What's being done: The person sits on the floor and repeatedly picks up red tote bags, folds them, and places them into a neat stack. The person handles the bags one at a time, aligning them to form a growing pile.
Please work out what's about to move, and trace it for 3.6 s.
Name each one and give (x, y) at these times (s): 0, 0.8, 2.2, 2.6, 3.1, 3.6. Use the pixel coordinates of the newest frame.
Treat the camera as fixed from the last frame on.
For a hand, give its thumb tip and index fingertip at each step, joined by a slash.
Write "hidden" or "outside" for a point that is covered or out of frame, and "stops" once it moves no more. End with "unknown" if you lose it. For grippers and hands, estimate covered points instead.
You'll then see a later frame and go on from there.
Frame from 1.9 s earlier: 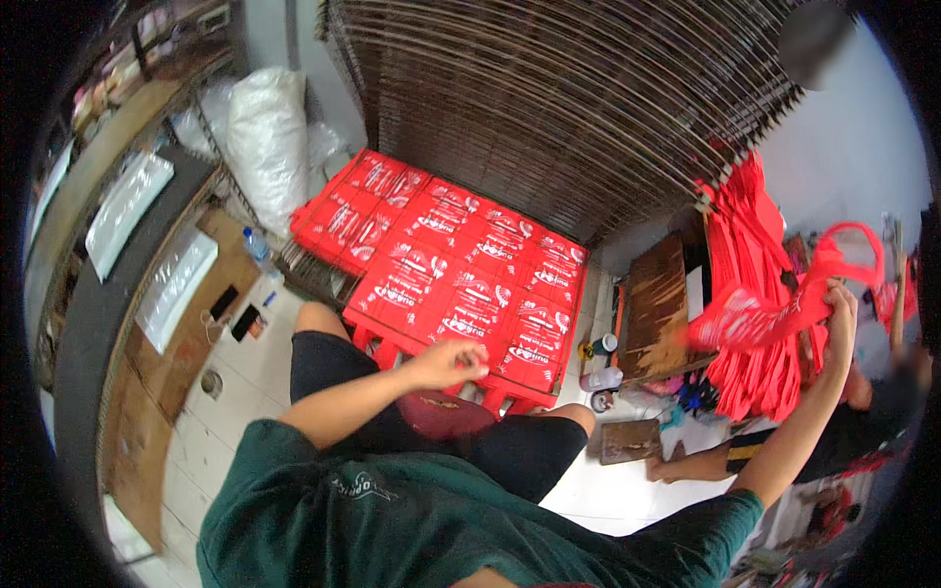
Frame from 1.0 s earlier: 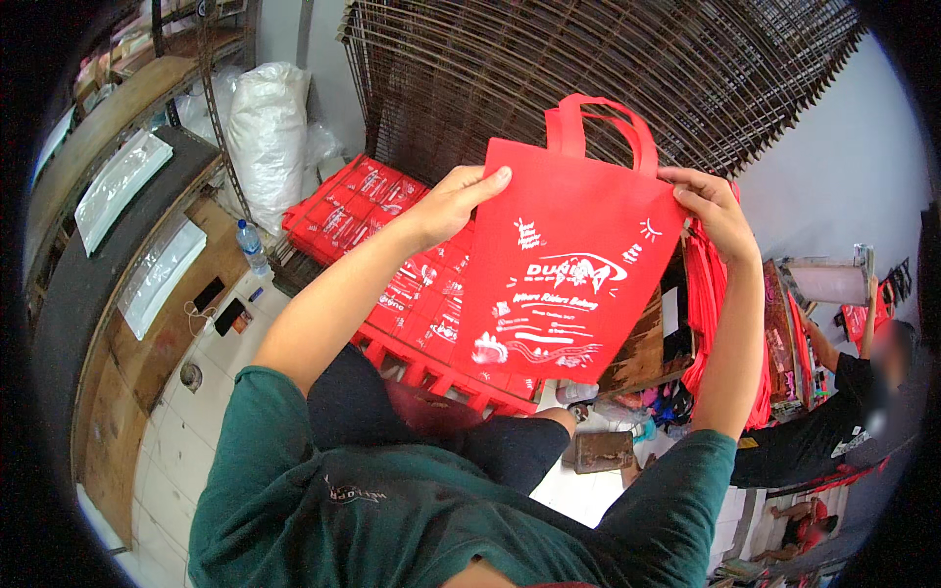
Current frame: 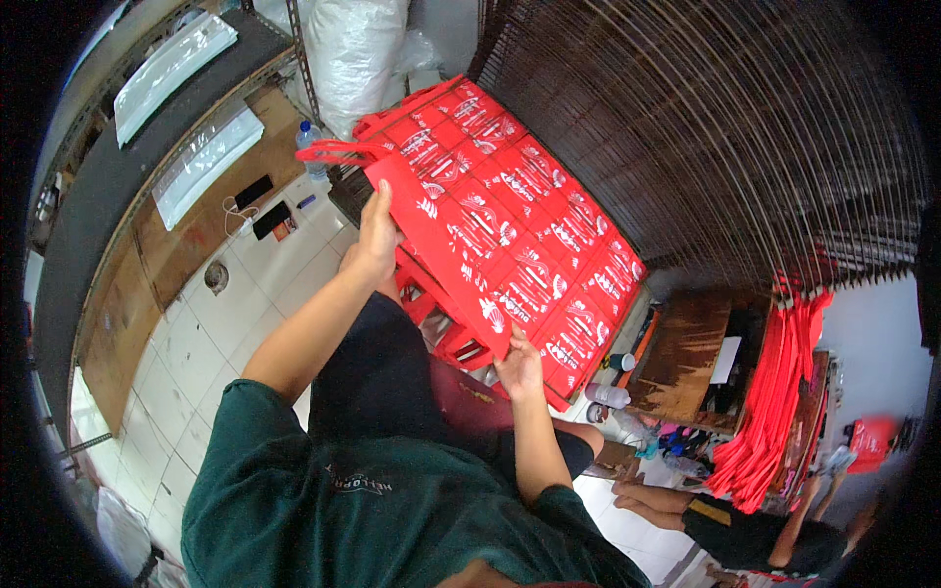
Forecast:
red printed tote bag: (448, 250) (475, 98) (476, 119) stops
left hand: (383, 180)/(405, 178) (416, 182)/(445, 196) (442, 220)/(461, 210) (446, 230)/(463, 218) (456, 219)/(468, 224) (430, 218)/(434, 217)
right hand: (515, 339)/(507, 318) (494, 154)/(507, 147) (502, 161)/(510, 157) (506, 173)/(516, 172) (550, 270)/(561, 262) (743, 419)/(754, 420)

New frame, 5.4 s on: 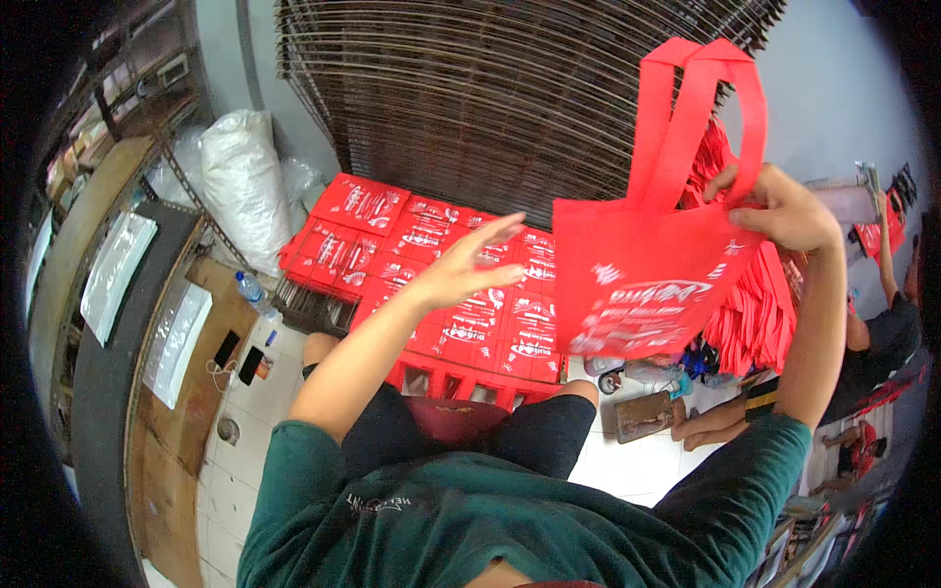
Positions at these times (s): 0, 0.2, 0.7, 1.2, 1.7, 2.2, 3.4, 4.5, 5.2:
red printed tote bag: (644, 282) (589, 294) (456, 248) (370, 297) (333, 244) stops
left hand: (520, 276)/(517, 218) (526, 286)/(540, 223) (423, 189)/(446, 191) (310, 255)/(320, 250) (288, 230)/(297, 229) (296, 262)/(290, 258) (297, 269)/(280, 265) (303, 331)/(289, 330) (294, 393)/(296, 383)
right hand: (747, 221)/(721, 193) (678, 207)/(653, 180) (551, 320)/(536, 324) (471, 332)/(452, 332) (406, 267)/(407, 258) (383, 267)/(391, 255) (384, 274)/(392, 265) (427, 295)/(437, 285) (779, 307)/(776, 308)

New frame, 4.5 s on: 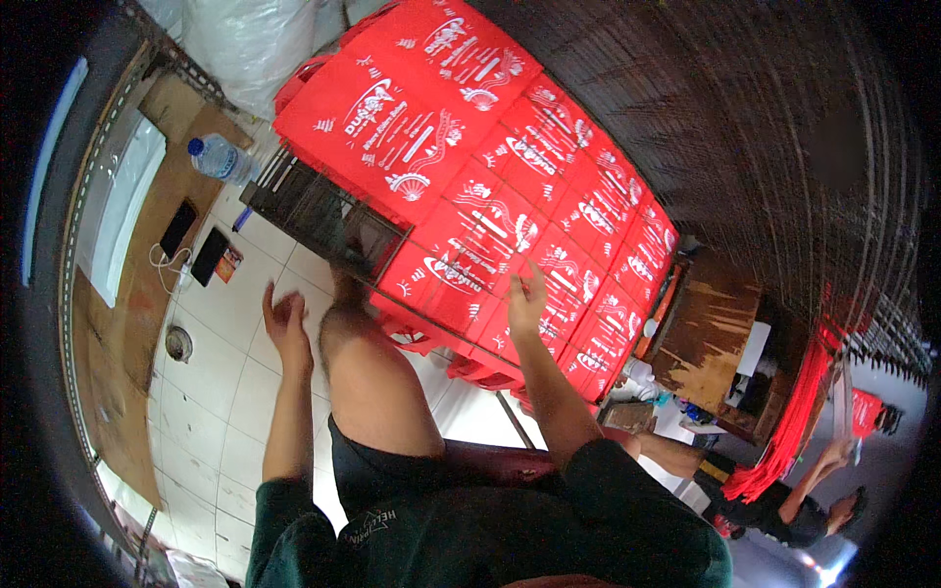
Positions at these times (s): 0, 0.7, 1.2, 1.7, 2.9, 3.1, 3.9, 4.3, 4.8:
red printed tote bag: hidden hidden (798, 432) (763, 482) (585, 408) (600, 365) (552, 148) (551, 146) (533, 144)
left hand: (299, 296)/(273, 280) (306, 463)/(302, 435) (506, 505)/(507, 484) (740, 525)/(747, 502) (534, 457)/(561, 430) (564, 408)/(564, 380) (510, 199)/(496, 146) (508, 209)/(520, 152) (480, 201)/(453, 154)
right hand: (514, 275)/(530, 260) (783, 488)/(780, 478) (772, 474)/(774, 472) (740, 525)/(747, 512) (652, 460)/(668, 427) (667, 400)/(689, 370) (568, 225)/(573, 204) (558, 226)/(567, 204) (554, 216)/(564, 196)

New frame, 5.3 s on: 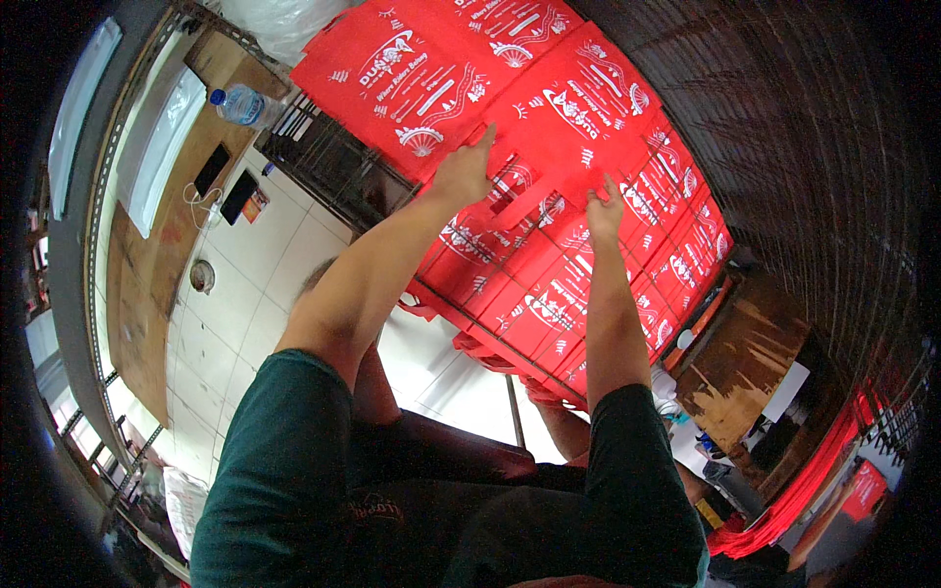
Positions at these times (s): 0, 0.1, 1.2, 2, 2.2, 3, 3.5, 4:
red printed tote bag: hidden hidden hidden (809, 494) (810, 490) (656, 544) (586, 464) (673, 358)
left hand: (482, 178)/(488, 125) (479, 184)/(489, 128) (463, 458)/(479, 423) (453, 424)/(464, 395) (466, 432)/(477, 404) outside (508, 530)/(535, 505) (655, 354)/(661, 367)
right hand: (589, 191)/(606, 175) (591, 193)/(607, 178) (553, 437)/(571, 417) (769, 542)/(771, 520) (776, 524)/(779, 518) (639, 574)/(659, 555) (608, 497)/(614, 479) (704, 412)/(718, 365)

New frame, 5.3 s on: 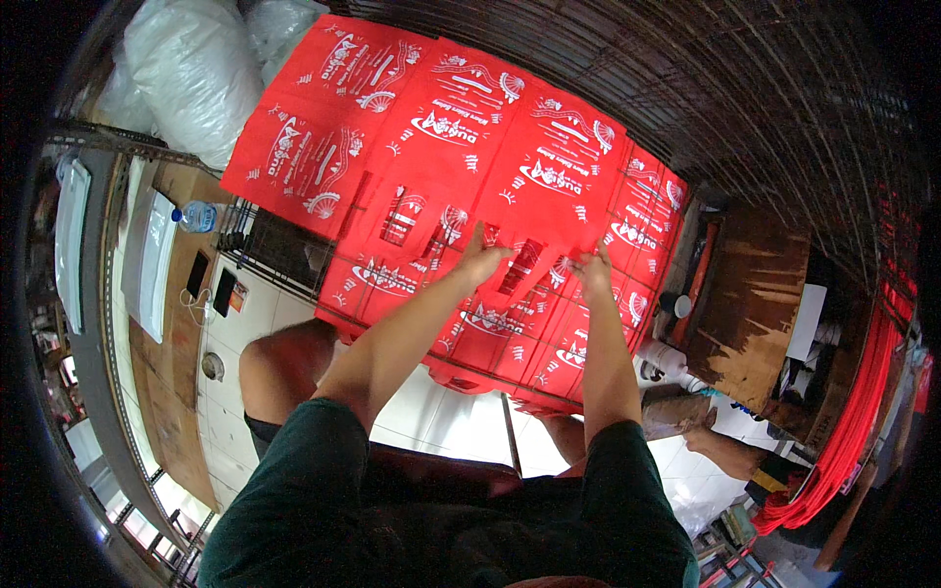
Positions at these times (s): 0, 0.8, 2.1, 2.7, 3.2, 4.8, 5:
red printed tote bag: hidden hidden hidden (874, 422) (874, 404) (371, 313) (382, 273)
left hand: (511, 247)/(484, 220) (460, 293)/(439, 255) (448, 486)/(434, 467) (440, 463)/(434, 446) (453, 472)/(446, 454) (305, 338)/(315, 310) (307, 313)/(314, 291)
right hand: (586, 258)/(599, 239) (585, 257)/(595, 245) (670, 482)/(687, 463) (836, 496)/(831, 465) (849, 452)/(846, 453) (447, 371)/(455, 350) (444, 352)/(453, 337)

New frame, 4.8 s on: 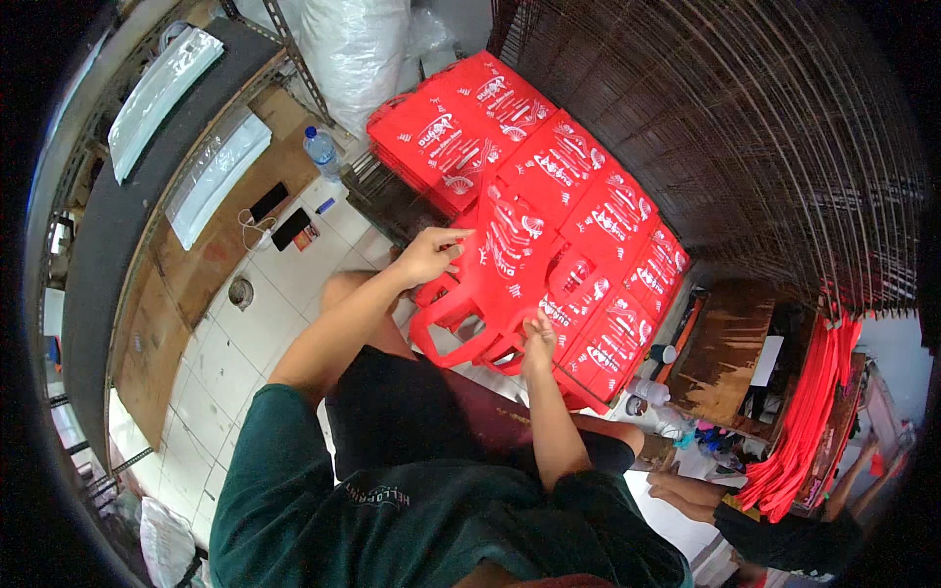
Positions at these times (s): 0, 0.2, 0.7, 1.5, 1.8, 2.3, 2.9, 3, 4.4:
red printed tote bag: (509, 250) (510, 234) (494, 240) (494, 242) (494, 240) (491, 239) (499, 238) stops
left hand: (464, 246)/(477, 231) (445, 240)/(456, 228) (426, 247)/(428, 241) (422, 248)/(423, 240) (423, 247)/(422, 239) (422, 249)/(421, 241) (433, 234)/(415, 204) (439, 228)/(426, 194) (742, 446)/(743, 428)
right hand: (529, 319)/(536, 307) (519, 313)/(528, 303) (496, 315)/(504, 310) (498, 318)/(504, 313) (499, 315)/(504, 311) (499, 313)/(505, 307) (555, 348)/(564, 338) (584, 360)/(593, 350) (786, 478)/(790, 463)

